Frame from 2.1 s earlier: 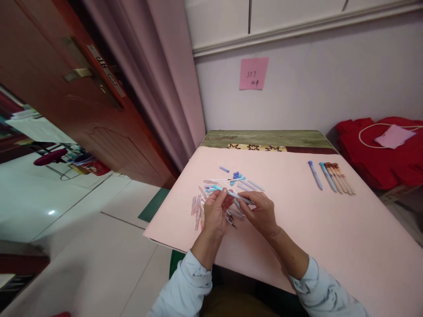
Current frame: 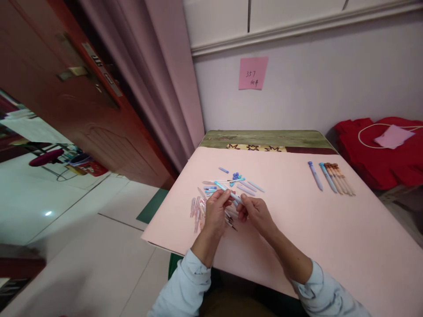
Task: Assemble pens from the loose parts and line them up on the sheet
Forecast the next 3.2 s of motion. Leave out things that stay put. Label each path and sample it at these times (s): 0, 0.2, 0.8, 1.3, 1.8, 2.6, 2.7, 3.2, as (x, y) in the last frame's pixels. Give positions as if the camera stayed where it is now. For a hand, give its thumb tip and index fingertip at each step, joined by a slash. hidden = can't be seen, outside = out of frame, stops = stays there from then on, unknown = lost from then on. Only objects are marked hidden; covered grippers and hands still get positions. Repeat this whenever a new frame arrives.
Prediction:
light blue pen: (232, 195) (231, 195) (231, 195) (231, 196) (249, 179) (250, 181) (246, 182) (241, 192)
small blue pen topper: (231, 185) (231, 185) (231, 185) (231, 185) (231, 185) (231, 180) (226, 181) (220, 183)
left hand: (229, 190)/(231, 194) (229, 191)/(229, 196) (230, 192)/(230, 197) (232, 194)/(233, 200) (232, 181)/(230, 179) (230, 179)/(229, 178) (226, 180)/(226, 179) (219, 179)/(220, 178)
right hand: (242, 195)/(238, 210) (235, 202)/(240, 201) (238, 199)/(236, 203) (236, 202)/(237, 210) (250, 189)/(250, 188) (254, 187)/(252, 185) (251, 190)/(249, 187) (246, 196)/(244, 194)

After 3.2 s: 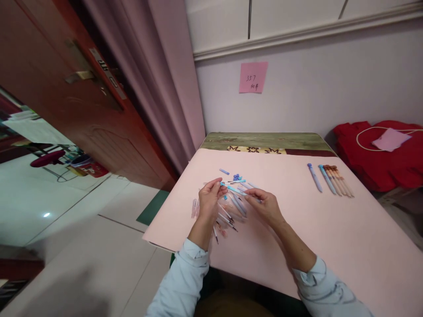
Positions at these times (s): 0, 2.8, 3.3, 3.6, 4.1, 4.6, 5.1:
light blue pen: (242, 193) (321, 168) (320, 166) (323, 174) stops
small blue pen topper: (221, 184) (315, 163) stops
purple pen: (315, 178) (315, 178) (315, 178) (312, 167) (305, 172) (307, 177) (307, 177)
right hand: (247, 197)/(245, 194) (323, 179)/(324, 179) (314, 175)/(319, 179) (315, 178)/(316, 180) (308, 180)/(313, 182) (269, 181)/(269, 183) (267, 185)/(265, 187)

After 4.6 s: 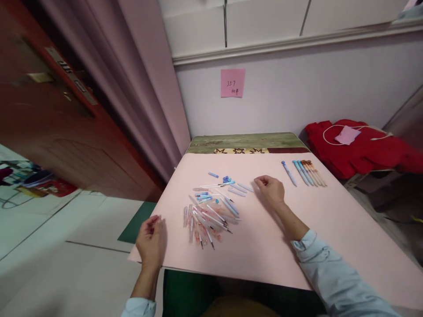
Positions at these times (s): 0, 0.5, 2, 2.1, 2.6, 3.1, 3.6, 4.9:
short blue upper pen tube: hidden hidden hidden hidden (227, 195) (235, 198) (237, 199) (242, 199)
left hand: (161, 220)/(157, 218) (196, 189)/(195, 190) (224, 181)/(225, 181) (223, 181)/(222, 181) (231, 198)/(229, 197) (239, 200)/(237, 199) (239, 204)/(236, 201) (242, 203)/(242, 198)
right hand: (257, 181)/(257, 182) (255, 185)/(254, 187) (255, 182)/(254, 185) (255, 182)/(253, 185) (245, 191)/(243, 195) (241, 195)/(235, 198) (240, 203)/(236, 199) unknown

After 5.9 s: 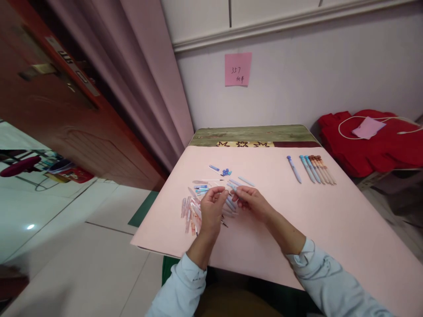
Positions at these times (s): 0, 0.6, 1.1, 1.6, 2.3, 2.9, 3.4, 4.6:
short blue upper pen tube: (235, 193) (246, 180) (246, 178) (246, 177) (244, 180) (235, 192) stops
left hand: (226, 191)/(223, 190) (220, 188)/(219, 186) (228, 180)/(231, 184) (223, 180)/(225, 183) (225, 186)/(227, 188) (227, 180)/(227, 176) (231, 183)/(230, 180) (234, 185)/(235, 181)
right hand: (237, 190)/(233, 195) (246, 183)/(243, 180) (247, 181)/(244, 180) (247, 181)/(244, 180) (245, 183)/(243, 181) (236, 199)/(233, 196) (235, 200)/(232, 197) (237, 196)/(234, 193)

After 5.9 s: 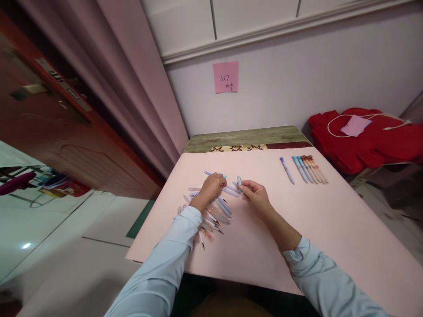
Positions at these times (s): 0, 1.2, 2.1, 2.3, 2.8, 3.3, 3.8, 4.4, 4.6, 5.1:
short blue upper pen tube: (239, 182) (238, 182) (236, 185) (230, 190) (230, 190) (229, 192) (229, 193) (229, 196) (220, 195) (201, 198)
left hand: (223, 186)/(226, 188) (227, 187)/(228, 190) (226, 175)/(226, 175) (226, 180)/(226, 180) (228, 184)/(226, 184) (225, 185)/(226, 186) (228, 186)/(226, 186) (230, 192)/(229, 191) (217, 188)/(217, 185) (197, 193)/(199, 189)
right hand: (239, 187)/(239, 185) (239, 187)/(238, 186) (237, 190)/(236, 188) (232, 197)/(231, 194) (232, 197)/(231, 195) (231, 199)/(230, 196) (231, 199)/(230, 196) (230, 200)/(231, 194) (241, 186)/(239, 189) (248, 183)/(246, 187)

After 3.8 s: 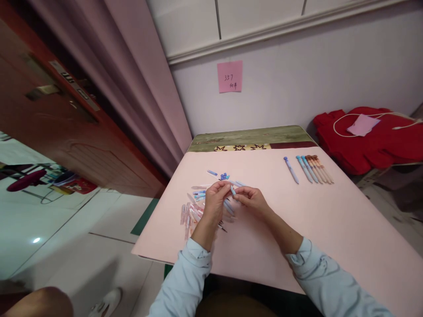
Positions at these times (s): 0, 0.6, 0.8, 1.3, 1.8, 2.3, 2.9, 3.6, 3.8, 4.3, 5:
short blue upper pen tube: (233, 191) (232, 194) (224, 193) (204, 196) (194, 193) (195, 192) (191, 199) (191, 205) (193, 205) (191, 203) (222, 192)
pale blue pen barrel: (228, 205) (228, 205) (228, 205) (228, 205) (228, 205) (228, 205) (228, 205) (224, 205) (223, 206) (224, 200) (238, 184)
left hand: (231, 184)/(230, 185) (234, 191)/(233, 189) (221, 186)/(220, 184) (201, 191)/(203, 187) (197, 191)/(193, 188) (195, 190)/(194, 187) (193, 195)/(191, 193) (195, 202)/(195, 197) (196, 202)/(196, 196) (194, 199)/(194, 194) (226, 187)/(224, 186)
right hand: (235, 198)/(233, 195) (234, 198)/(235, 193) (245, 184)/(242, 187) (251, 182)/(250, 186) (249, 187)/(248, 189) (252, 189)/(253, 187) (235, 199)/(233, 201) (231, 197)/(232, 201) (229, 210)/(234, 211) (229, 202)/(233, 204) (246, 188)/(244, 186)

